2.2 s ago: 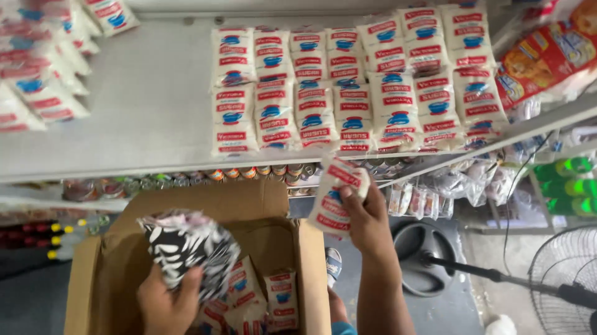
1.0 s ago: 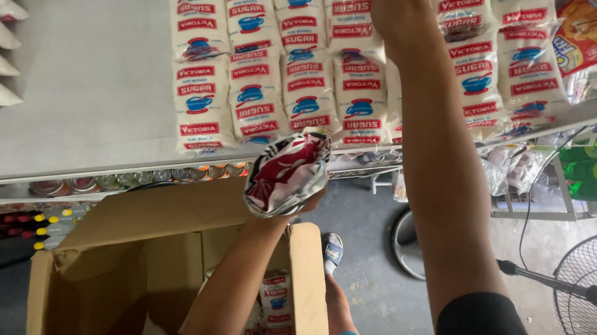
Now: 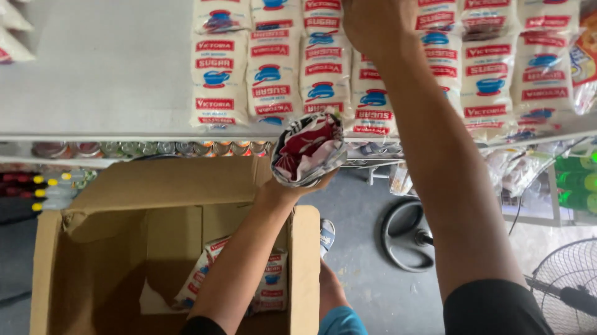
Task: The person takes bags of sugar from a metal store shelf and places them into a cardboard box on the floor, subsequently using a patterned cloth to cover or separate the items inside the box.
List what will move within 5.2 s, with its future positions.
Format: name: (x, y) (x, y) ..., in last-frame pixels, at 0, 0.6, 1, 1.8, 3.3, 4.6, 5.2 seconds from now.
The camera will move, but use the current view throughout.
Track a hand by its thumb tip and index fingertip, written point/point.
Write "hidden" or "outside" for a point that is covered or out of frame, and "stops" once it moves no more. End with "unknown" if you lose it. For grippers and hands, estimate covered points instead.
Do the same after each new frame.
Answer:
black, white and red patterned cloth: (309, 149) (317, 153) (309, 152) outside (184, 321) (194, 302) outside
white Victoria sugar bag: (271, 281) (271, 281) (271, 281) (271, 281) (271, 281) outside outside
left hand: (340, 161)/(340, 141) (341, 169)/(340, 144) (329, 194)/(328, 160) outside/(187, 322) (176, 293)/(205, 309) (171, 271)/(199, 271) outside

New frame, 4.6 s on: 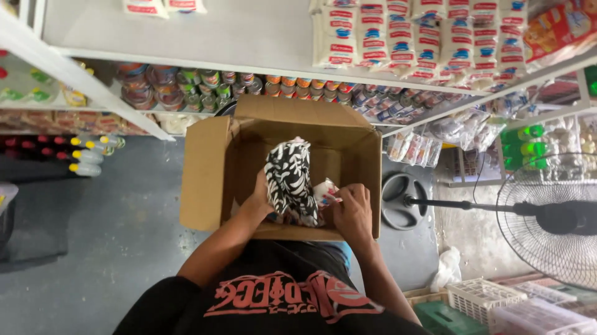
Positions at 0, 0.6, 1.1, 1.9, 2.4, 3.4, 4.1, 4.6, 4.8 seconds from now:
black, white and red patterned cloth: (291, 180) (320, 210) (310, 210) (310, 208) (311, 210) (323, 209) (316, 210) (313, 205) (312, 206)
white Victoria sugar bag: (326, 195) (335, 202) (329, 200) (326, 198) (331, 201) stops
left hand: (277, 156)/(297, 156) (314, 226)/(326, 185) (308, 215)/(309, 199) (312, 215)/(317, 195) (312, 206)/(307, 197) (324, 232)/(325, 196) (320, 221)/(312, 196) (320, 217)/(317, 194) (317, 223)/(321, 194)
right hand: (335, 202)/(338, 196) (335, 207)/(338, 199) (333, 205)/(338, 202) (330, 204)/(333, 199) (336, 208)/(338, 206) (329, 216)/(333, 207) (336, 208)/(337, 206) stops

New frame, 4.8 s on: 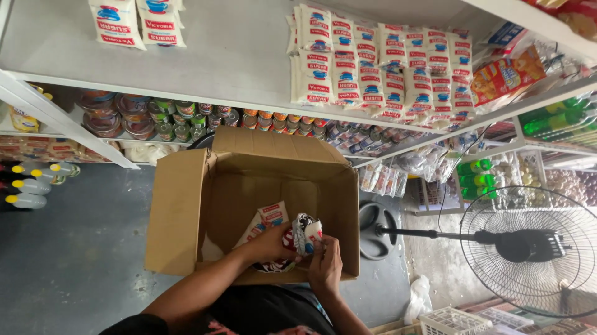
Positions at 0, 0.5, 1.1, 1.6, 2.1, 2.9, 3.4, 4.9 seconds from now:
black, white and red patterned cloth: (293, 242) (292, 239) (291, 236) (288, 231) (292, 234) (294, 230) (297, 234) (288, 230)
white Victoria sugar bag: (312, 235) (316, 223) (306, 215) (305, 215) (312, 210) (310, 209) (313, 214) (302, 208)
left hand: (299, 261)/(302, 229) (307, 246)/(305, 229) (306, 240)/(306, 224) (302, 236)/(305, 221) (304, 228)/(300, 218) (296, 231)/(295, 216) (300, 229)/(284, 227) (289, 225)/(286, 211)
right hand: (319, 242)/(320, 240) (313, 237)/(334, 222) (289, 256)/(325, 221) (306, 243)/(317, 220) (315, 238)/(312, 227) (312, 243)/(311, 224) (312, 245)/(312, 240) (302, 231)/(315, 214)

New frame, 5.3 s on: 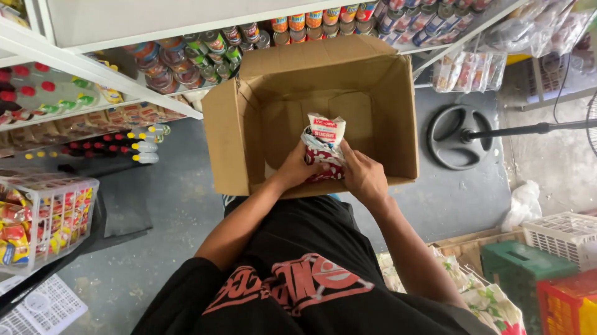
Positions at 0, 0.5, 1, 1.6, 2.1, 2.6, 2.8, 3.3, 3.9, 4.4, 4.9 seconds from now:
black, white and red patterned cloth: (322, 158) (317, 160) (318, 162) (305, 151) (307, 151) (291, 150) (298, 146) (305, 141) (291, 137) (289, 141) (314, 140)
white Victoria sugar bag: (326, 132) (321, 135) (324, 138) (315, 138) (318, 144) (311, 149) (314, 150) (324, 153) (316, 147) (315, 148) (331, 153)
left hand: (327, 165)/(318, 136) (316, 154)/(314, 140) (309, 144)/(307, 152) (307, 147)/(309, 143) (306, 141)/(304, 135) (278, 125)/(285, 130) (290, 132)/(290, 121) (313, 155)/(312, 140) (299, 138)/(299, 130) (280, 127)/(290, 133) (312, 154)/(316, 145)
right hand: (344, 162)/(342, 140) (349, 168)/(333, 147) (336, 162)/(336, 146) (315, 163)/(324, 146) (308, 173)/(317, 147) (301, 177)/(320, 142) (307, 169)/(318, 144) (319, 166)/(329, 135) (309, 162)/(323, 132) (305, 164)/(322, 139) (322, 160)/(336, 147)

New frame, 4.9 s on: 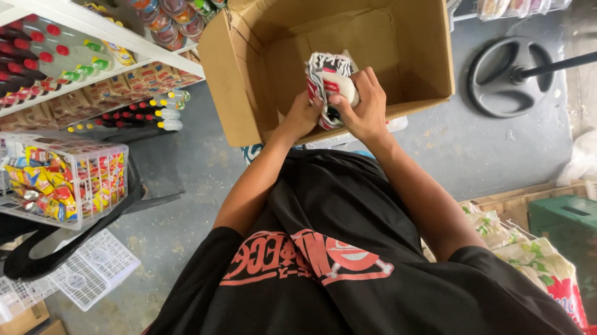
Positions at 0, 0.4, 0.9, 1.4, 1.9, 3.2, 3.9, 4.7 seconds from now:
black, white and red patterned cloth: (325, 82) (329, 96) (328, 101) (330, 104) (326, 101) (330, 77) (306, 82) (319, 81)
white Victoria sugar bag: (340, 89) (358, 76) (356, 76) (353, 71) (346, 76) (322, 108) (326, 96) (331, 91)
left hand: (322, 97)/(329, 90) (335, 110)/(330, 92) (334, 107)/(331, 99) (338, 107)/(335, 102) (333, 98)/(328, 99) (321, 79)/(331, 98) (286, 67)/(310, 62) (303, 72)/(325, 76)
right hand: (328, 97)/(347, 83) (372, 71)/(362, 64) (345, 82)/(359, 65) (345, 72)/(356, 61) (340, 79)/(357, 62) (332, 115)/(331, 93) (337, 106)/(340, 79) (336, 104)/(343, 76)

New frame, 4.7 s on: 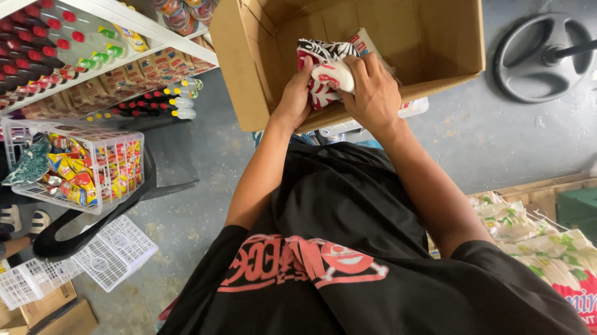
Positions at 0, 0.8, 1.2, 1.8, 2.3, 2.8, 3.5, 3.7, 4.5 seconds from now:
black, white and red patterned cloth: (322, 67) (321, 69) (305, 67) (318, 66) (328, 77) (332, 83) (327, 82) stops
white Victoria sugar bag: (334, 77) (326, 76) (337, 63) (343, 59) (343, 58) (342, 63) stops
left hand: (304, 58)/(329, 62) (305, 53)/(329, 58) (277, 51)/(301, 41) (312, 65)/(325, 77) (309, 75)/(325, 62) (322, 74)/(322, 47) (313, 68)/(313, 62) (311, 69)/(309, 65) (306, 70)/(306, 63)
right hand: (339, 91)/(346, 61) (335, 87)/(339, 61) (333, 70)/(353, 47) (354, 83)/(354, 50) (350, 76)/(352, 53) (348, 80)/(347, 53) (348, 81)/(343, 52) (349, 82)/(344, 50) (348, 81)/(342, 55)

